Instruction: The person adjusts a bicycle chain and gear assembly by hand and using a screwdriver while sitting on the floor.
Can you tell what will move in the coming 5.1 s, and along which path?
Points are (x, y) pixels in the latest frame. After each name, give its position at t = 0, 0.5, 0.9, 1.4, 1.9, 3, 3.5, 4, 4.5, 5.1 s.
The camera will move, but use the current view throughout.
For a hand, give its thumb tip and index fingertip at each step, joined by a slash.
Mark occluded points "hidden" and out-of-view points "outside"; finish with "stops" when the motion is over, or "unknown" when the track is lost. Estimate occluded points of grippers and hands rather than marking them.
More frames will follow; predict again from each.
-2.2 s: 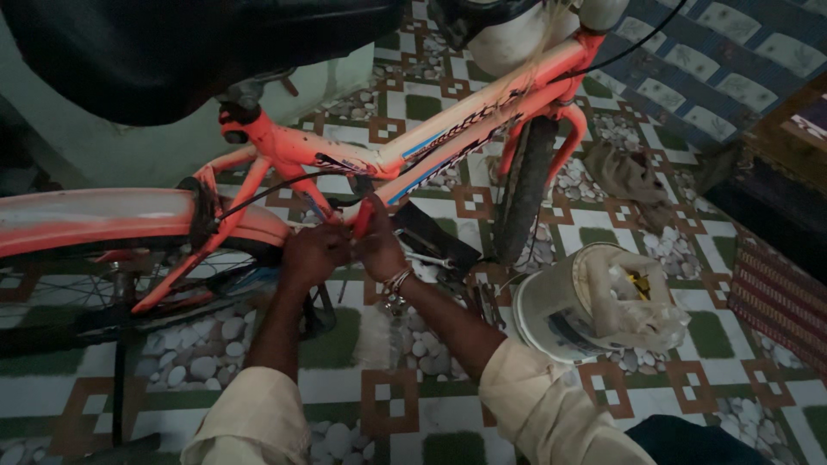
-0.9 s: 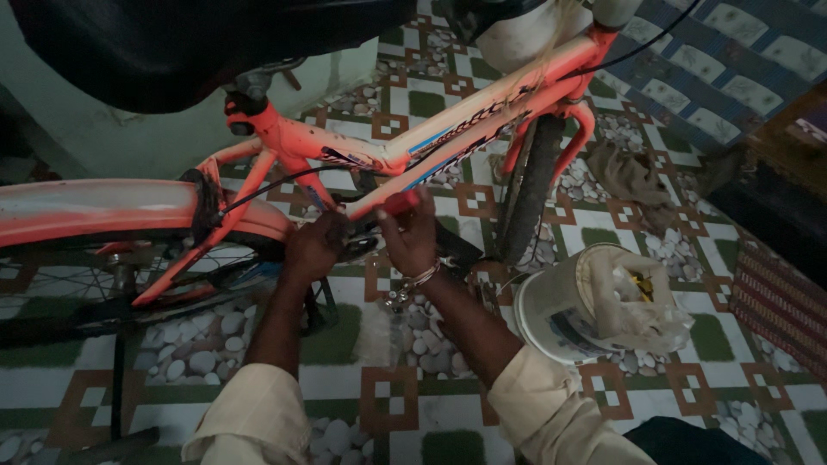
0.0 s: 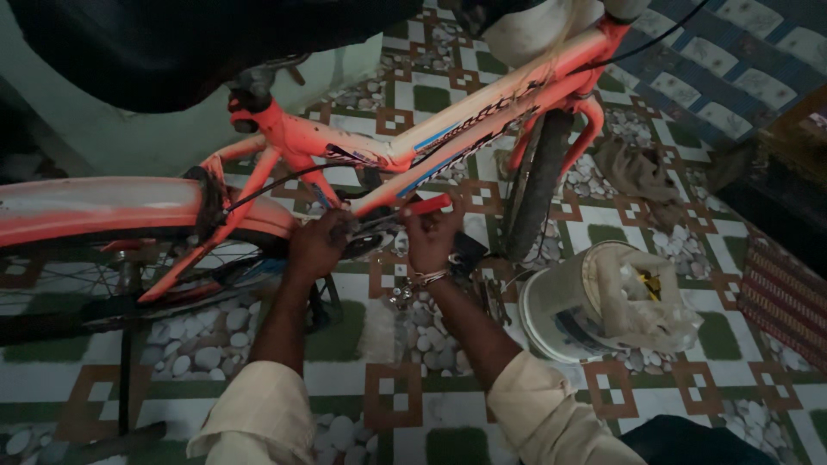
red-handled screwdriver: (408, 211) (394, 220) (413, 215) (409, 219) (419, 240) (409, 247) (401, 256) (414, 246) (403, 259) (401, 250)
right hand: (409, 212)/(448, 193) (385, 226)/(417, 209) (407, 214)/(411, 210) (406, 219)/(407, 218) (413, 239)/(418, 236) (399, 252)/(401, 238) (391, 262)/(392, 248) (404, 241)/(397, 237) (396, 249)/(389, 244) (393, 246)/(385, 240)

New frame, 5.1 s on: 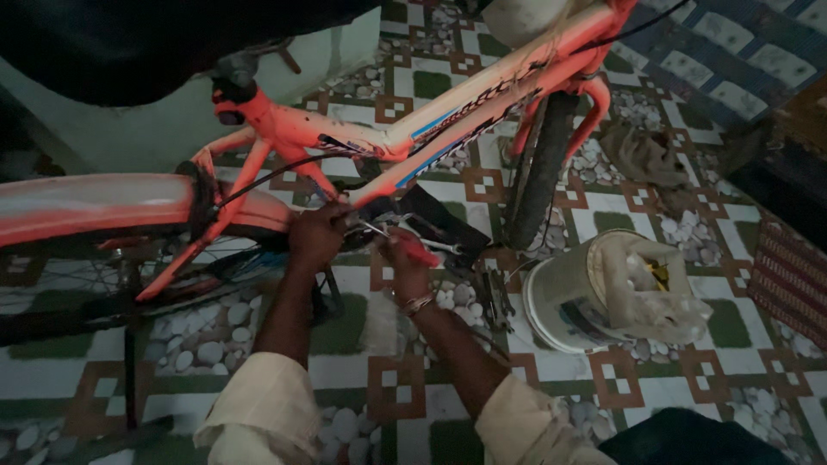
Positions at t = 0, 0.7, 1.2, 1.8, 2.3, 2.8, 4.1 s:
red-handled screwdriver: (403, 244) (388, 270) (437, 301) (436, 309) (435, 318) stops
left hand: (346, 221)/(349, 208) (348, 227)/(351, 216) (348, 224)/(352, 208) (351, 224)/(351, 208) (347, 223)/(349, 208) (347, 218)/(349, 211) (361, 227)/(356, 224)
right hand: (395, 240)/(388, 235) (383, 266)/(378, 270) (437, 309)/(433, 298) (417, 281)/(421, 265) (369, 220)/(363, 210) (365, 211)/(365, 207) (365, 209)/(363, 205)

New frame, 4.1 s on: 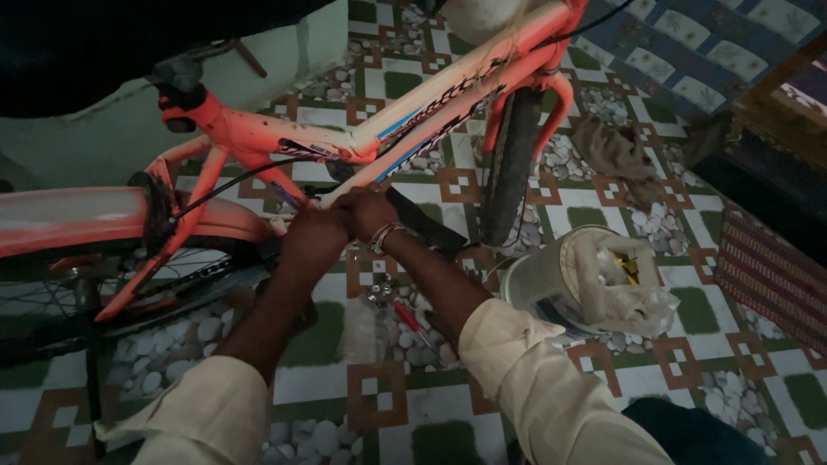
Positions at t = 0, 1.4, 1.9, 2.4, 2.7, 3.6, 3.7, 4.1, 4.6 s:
red-handled screwdriver: (412, 323) (412, 323) (412, 323) (412, 323) (412, 323) (412, 323) (412, 323) (412, 311) (413, 301)
left hand: (336, 232)/(330, 230) (320, 249)/(318, 219) (320, 247)/(316, 216) (320, 244)/(315, 215) (317, 234)/(317, 215) (323, 227)/(319, 220) stops
right hand: (338, 214)/(337, 210) (337, 217)/(334, 217) (344, 222)/(339, 198) (382, 198)/(368, 174) (379, 210)/(370, 173) (341, 232)/(330, 214) (339, 232)/(329, 212) (403, 305)/(402, 295) (413, 324)/(410, 314)

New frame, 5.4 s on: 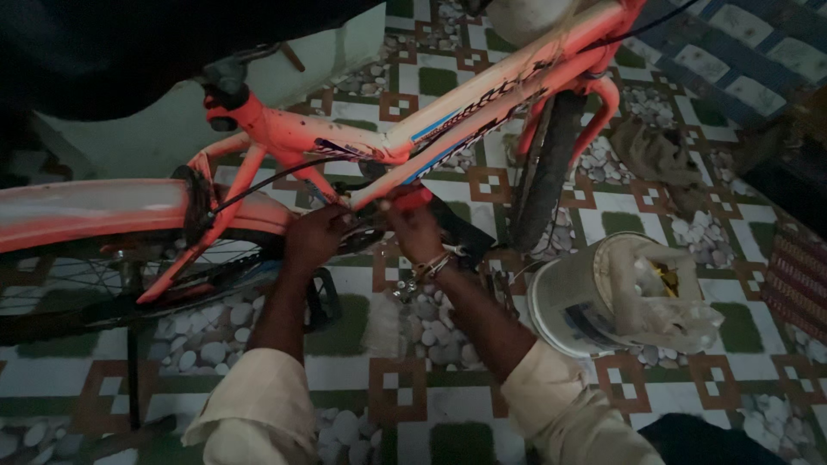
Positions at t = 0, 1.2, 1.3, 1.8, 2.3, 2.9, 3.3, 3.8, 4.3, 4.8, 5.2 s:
red-handled screwdriver: (397, 203) (370, 200) (370, 199) (369, 197) (369, 197) (370, 197) (387, 190) (404, 201) (421, 218) (425, 271) (427, 302)
right hand: (384, 209)/(392, 198) (363, 209)/(383, 173) (362, 208)/(382, 173) (367, 208)/(384, 167) (367, 207)/(388, 163) (368, 208)/(387, 163) (379, 197)/(415, 157) (402, 201)/(438, 179) (430, 215)/(452, 204) (430, 323)/(432, 306) (427, 311)/(421, 295)

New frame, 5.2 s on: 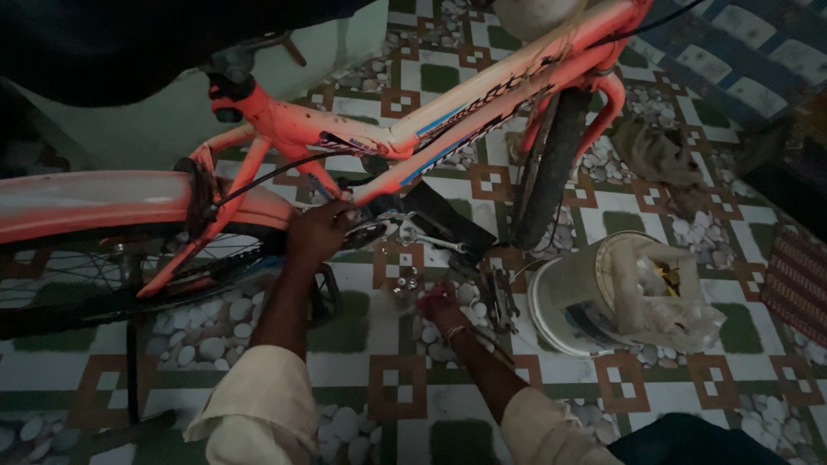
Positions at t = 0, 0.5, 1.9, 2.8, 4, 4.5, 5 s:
red-handled screwdriver: (428, 298) (432, 293) (413, 355) (418, 355) (393, 352) (28, 176) (43, 177)
left hand: (352, 216)/(352, 207) (351, 215)/(352, 205) (348, 217)/(353, 208) (361, 221)/(360, 208) outside outside (57, 417)/(8, 415)
right hand: (428, 307)/(422, 292) (428, 307)/(426, 292) (407, 374)/(401, 350) (408, 367)/(398, 349) (394, 361)/(382, 350) (63, 197)/(30, 175) (32, 192)/(42, 171)

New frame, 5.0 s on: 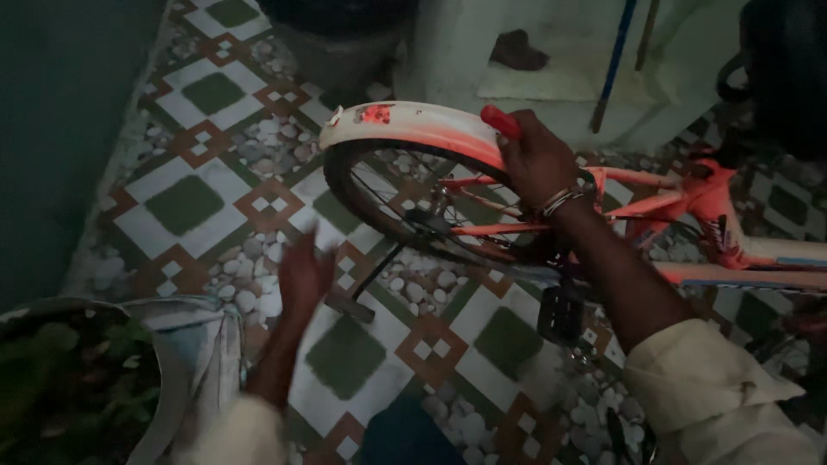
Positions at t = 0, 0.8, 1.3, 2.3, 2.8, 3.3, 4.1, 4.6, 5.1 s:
red-handled screwdriver: (510, 129) (509, 129) (507, 132) (504, 131) (504, 133) (504, 134) (510, 183) (622, 326) (602, 353)
left hand: (333, 255)/(315, 232) (340, 142)/(329, 113) (322, 119)/(331, 110) (326, 114)/(330, 108) (322, 119)/(326, 108) (332, 116)/(329, 111) (419, 123)/(407, 126) (404, 138)/(404, 130) (580, 375)/(583, 351)
right hand: (501, 134)/(509, 124) (500, 136)/(509, 126) (498, 143)/(508, 130) (494, 141)/(504, 127) (494, 142)/(505, 128) (494, 143)/(504, 129) (508, 201)/(512, 167) (611, 323)/(621, 306) (582, 357)/(618, 325)

